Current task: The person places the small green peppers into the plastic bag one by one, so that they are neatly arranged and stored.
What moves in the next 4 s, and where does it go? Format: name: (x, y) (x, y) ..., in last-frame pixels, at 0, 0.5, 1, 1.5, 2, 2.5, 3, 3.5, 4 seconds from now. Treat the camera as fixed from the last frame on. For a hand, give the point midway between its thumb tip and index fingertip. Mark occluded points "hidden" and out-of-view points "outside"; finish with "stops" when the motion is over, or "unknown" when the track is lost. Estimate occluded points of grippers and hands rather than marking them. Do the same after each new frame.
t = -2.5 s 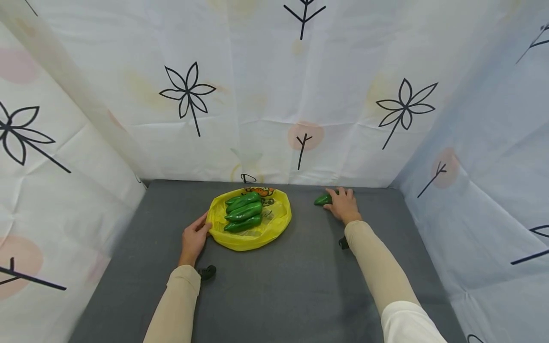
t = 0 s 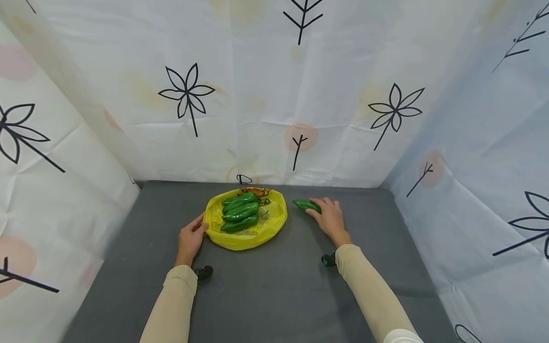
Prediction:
small green pepper: (308, 206) (298, 198) (289, 191) (274, 191) (261, 193) (251, 194) (242, 197) (238, 199) (236, 201)
right hand: (307, 205) (297, 197) (288, 191) (273, 191) (262, 193) (251, 195) (242, 197) (238, 198) (236, 200)

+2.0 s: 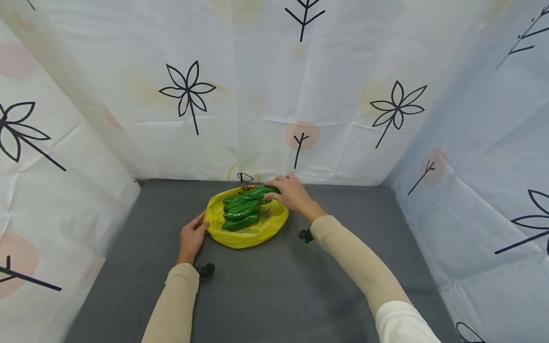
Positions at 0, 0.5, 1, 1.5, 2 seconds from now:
small green pepper: (262, 191) (252, 193) (243, 196) (239, 198) (237, 200)
right hand: (263, 191) (252, 193) (243, 196) (239, 197) (237, 198)

